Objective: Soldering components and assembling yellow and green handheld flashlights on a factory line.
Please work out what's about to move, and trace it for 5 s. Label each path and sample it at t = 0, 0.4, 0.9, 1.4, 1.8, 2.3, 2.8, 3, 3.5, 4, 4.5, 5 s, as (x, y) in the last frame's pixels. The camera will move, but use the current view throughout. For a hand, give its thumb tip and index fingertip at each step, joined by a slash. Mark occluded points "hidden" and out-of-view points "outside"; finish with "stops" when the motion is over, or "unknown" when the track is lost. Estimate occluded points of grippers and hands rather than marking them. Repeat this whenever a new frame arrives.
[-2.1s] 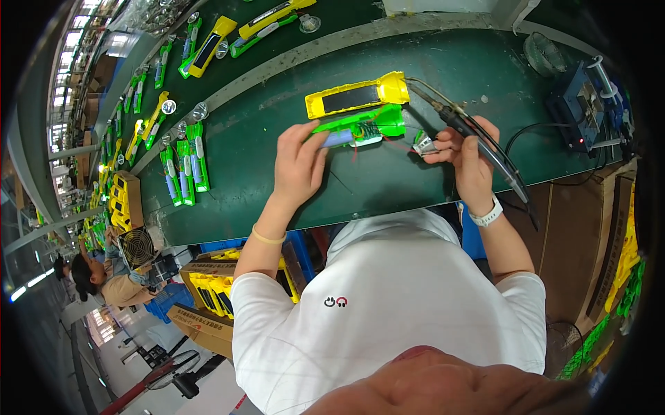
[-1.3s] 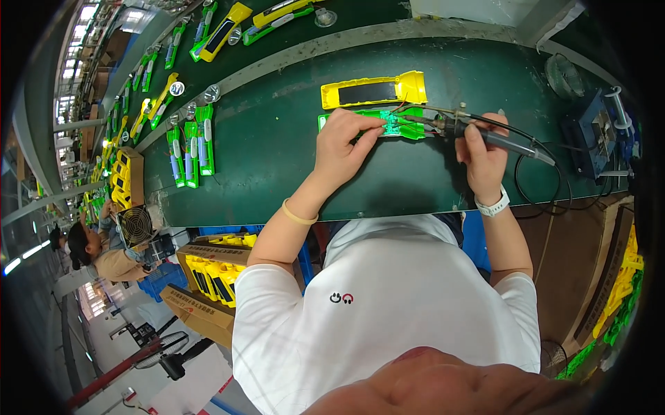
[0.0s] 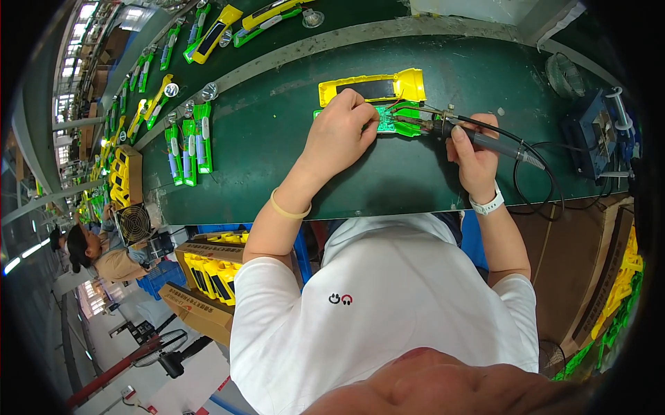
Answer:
soldering iron: (468, 136) (472, 136) (469, 133) (466, 130) (469, 127) (473, 128) (473, 129) (473, 128) (473, 131) (478, 126) (502, 107) (462, 64)
green flashlight half with battery and reflector: (378, 120) (371, 118) (378, 117) (381, 115) (383, 114) (384, 115) (380, 115) (382, 113) (387, 111) (388, 112) (379, 114) (379, 114)
left hand: (375, 126)/(372, 118) (357, 148)/(347, 141) (371, 124)/(375, 116) (375, 124)/(377, 118) (374, 123)/(378, 118) (376, 126)/(379, 119) (364, 127)/(362, 123) (370, 125)/(375, 118) (373, 128)/(386, 118) (375, 130)/(386, 118) (412, 97)/(411, 81) (394, 107)/(393, 103)
right hand: (453, 132)/(467, 123) (457, 132)/(470, 124) (454, 129)/(467, 120) (448, 127)/(460, 119) (453, 125)/(464, 118) (465, 126)/(475, 117) (462, 126)/(473, 116) (461, 125)/(472, 116) (458, 126)/(469, 119) (468, 122)/(478, 116) (507, 105)/(506, 101) (452, 61)/(451, 59)

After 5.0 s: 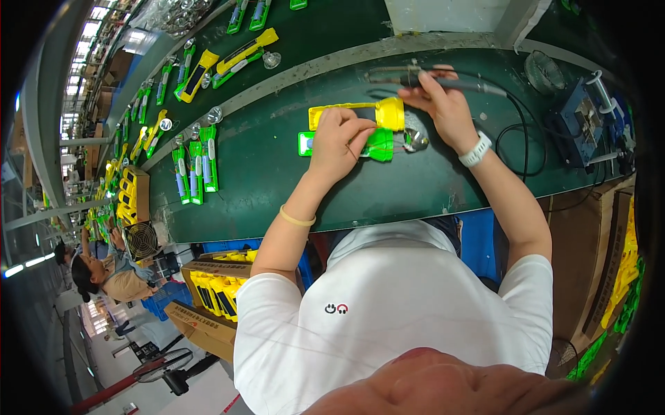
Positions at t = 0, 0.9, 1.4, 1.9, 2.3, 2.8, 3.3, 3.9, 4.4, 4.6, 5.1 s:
soldering iron: (436, 80) (437, 135) (439, 116) (443, 122) (441, 118) (398, 129) (390, 127) (453, 125) (450, 124) (455, 123) (471, 118)
green flashlight half with battery and reflector: (351, 144) (356, 157) (356, 157) (359, 161) (349, 153) (340, 151) (340, 151) (340, 151) (340, 151) (340, 151) (349, 123)
yellow flashlight half with black panel: (357, 115) (359, 130) (358, 128) (367, 130) (364, 125) (356, 122) (353, 122) (366, 126) (367, 126) (366, 127) (349, 109)
left hand: (371, 132)/(370, 127) (366, 139)/(366, 136) (367, 138)/(367, 133) (367, 145)/(362, 138) (331, 135)/(327, 126) (330, 124)/(332, 121) (330, 124)/(333, 122) (329, 124)/(331, 121) (331, 124)/(332, 123) (338, 113)/(337, 104) (326, 128)/(319, 107)
right hand: (426, 78)/(426, 76) (423, 136)/(433, 127) (431, 118)/(438, 106) (429, 120)/(436, 110) (427, 120)/(438, 111) (385, 129)/(399, 119) (378, 132)/(391, 121) (443, 120)/(449, 113) (439, 118)/(443, 111) (445, 118)/(449, 111) (475, 116)/(473, 109)

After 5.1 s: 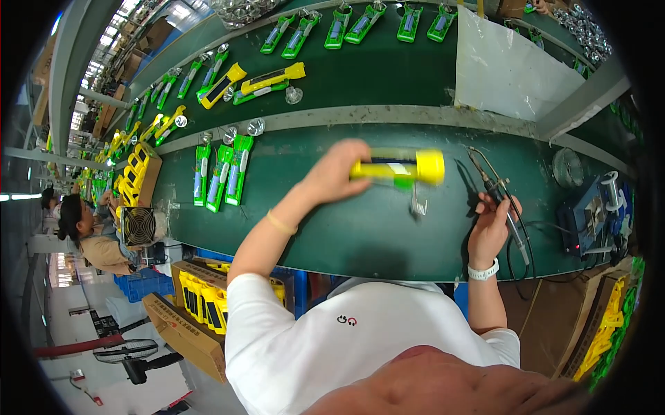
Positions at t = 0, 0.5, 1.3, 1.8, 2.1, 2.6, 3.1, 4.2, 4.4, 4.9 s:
soldering iron: (501, 202) (493, 206) (501, 190) (503, 174) (507, 181) (513, 188) (510, 186) (615, 267) (630, 228) (637, 210)
green flashlight half with battery and reflector: (390, 178) (340, 78) stops
yellow flashlight half with black panel: (395, 167) (357, 63) stops
green flashlight half with battery and reflector: (337, 29) (336, 14) (376, 226) stops
shallow cardboard box: (185, 335) (185, 335) (185, 335) (182, 352) (181, 366) (189, 383) (178, 374) stops
shallow cardboard box: (202, 298) (202, 298) (202, 298) (202, 298) (202, 298) (202, 298) (223, 312) (461, 43) (520, 41) outside
bunch of yellow flashlight halves: (204, 302) (204, 302) (204, 302) (204, 302) (204, 302) (204, 302) (224, 304) (453, 31) (519, 42) (479, 137)
left hand: (367, 178)/(366, 156) (366, 38)/(349, 27) (363, 250)/(358, 231) (205, 343)/(195, 345) (198, 349)/(195, 351) (222, 338)/(214, 345) (229, 328)/(231, 319) (396, 105)/(366, 54) (450, 89)/(425, 38) (455, 68)/(418, 15)
right hand: (505, 202)/(504, 194) (500, 208)/(497, 197) (505, 196)/(500, 190) (506, 183)/(497, 174) (498, 188)/(500, 173) (494, 189)/(498, 172) (492, 188)/(495, 171) (615, 291)/(625, 258) (620, 264)/(633, 235) (628, 244)/(635, 224)

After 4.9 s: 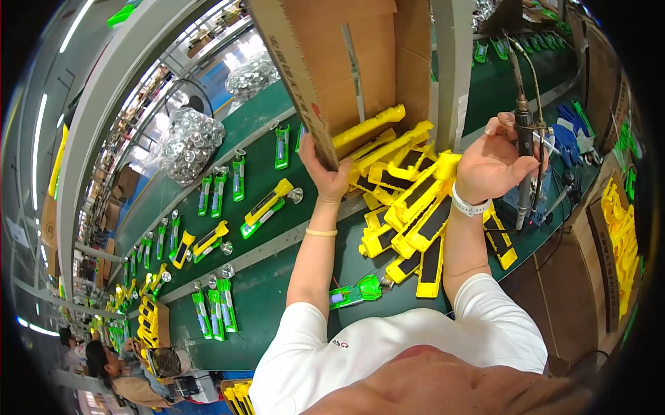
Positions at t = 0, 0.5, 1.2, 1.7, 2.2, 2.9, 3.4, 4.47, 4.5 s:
soldering iron: (525, 135) (551, 152) (562, 138) (506, 122) (406, 109) (562, 241) (550, 242) (517, 296) (517, 295)
yellow flashlight half with black panel: (498, 237) (498, 237) (498, 237) hidden hidden hidden hidden (506, 274) (506, 273)
shallow cardboard box: (359, 73) (340, 59) (220, 180) outside outside stops
bunch of yellow flashlight halves: (405, 192) (405, 202) (405, 202) (405, 202) (405, 202) (403, 210) (402, 197) (389, 208) (390, 207)
left hand: (348, 160)/(310, 136) (355, 157)/(306, 137) (227, 254)/(164, 245) outside outside (408, 340)/(420, 310) (412, 288)/(416, 259) (446, 280)/(446, 261) (446, 280)/(441, 259)
right hand: (534, 169)/(535, 145) (556, 194)/(557, 160) (566, 183)/(554, 155) unknown

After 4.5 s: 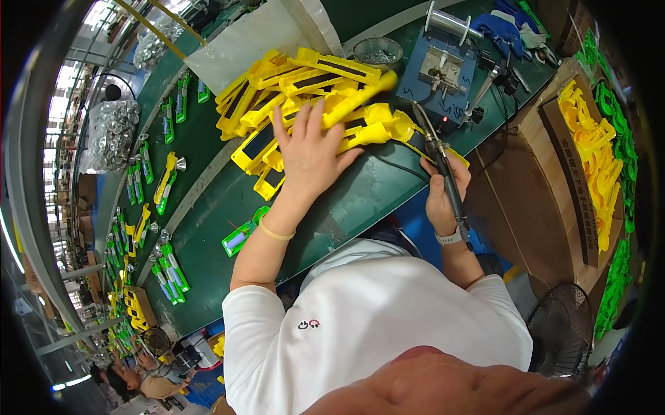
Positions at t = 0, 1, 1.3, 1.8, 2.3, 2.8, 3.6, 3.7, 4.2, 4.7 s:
soldering iron: (442, 161) (576, 233) (504, 200) (324, 191) (287, 181) (334, 196) (297, 223) (297, 225) (298, 234) (296, 232)
green flashlight half with battery and reflector: (245, 230) (245, 230) (245, 230) (245, 230) (245, 230) (245, 230) (245, 250) stops
yellow flashlight half with black panel: (425, 142) (553, 198) (455, 184) (326, 232) (191, 210) (223, 230) stops
bunch of yellow flashlight halves: (301, 109) (303, 111) (296, 122) (281, 144) stops
left hand: (356, 153)/(340, 131) (348, 160)/(329, 138) (349, 182)/(336, 141) (295, 249)/(292, 244) (200, 221)/(197, 216) (235, 268)/(211, 257) (247, 252)/(244, 248) (249, 255)/(247, 253) stops
right hand: (436, 176)/(445, 156) (561, 266)/(560, 210) (517, 233)/(513, 189) (353, 195)/(317, 183) (302, 186)/(276, 171) (344, 196)/(330, 185) (290, 221)/(299, 214) (289, 224)/(298, 216) (287, 238)/(296, 227) (287, 235)/(295, 223)

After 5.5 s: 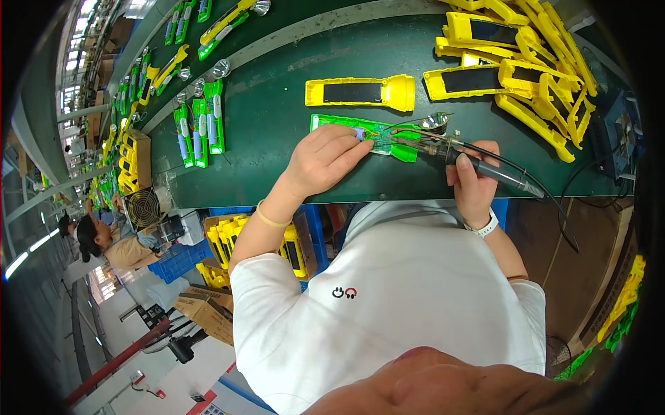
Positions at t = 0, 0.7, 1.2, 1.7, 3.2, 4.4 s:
soldering iron: (468, 163) (464, 164) (491, 159) (463, 166) (478, 119) (488, 147)
green flashlight half with battery and reflector: (368, 136) (369, 135) (369, 135) (370, 136) (359, 137) (347, 137)
yellow flashlight half with black panel: (359, 92) (359, 92) (359, 92) (359, 92) (359, 92) (374, 111)
left hand: (354, 152)/(366, 144) (353, 154)/(371, 147) (357, 151)/(367, 143) (357, 154)/(369, 147) (390, 127)/(391, 122) (382, 121)/(379, 120)
right hand: (455, 159)/(468, 152) (448, 161)/(459, 154) (491, 155)/(493, 149) (451, 165)/(464, 157) (471, 118)/(477, 106) (468, 139)/(483, 132)

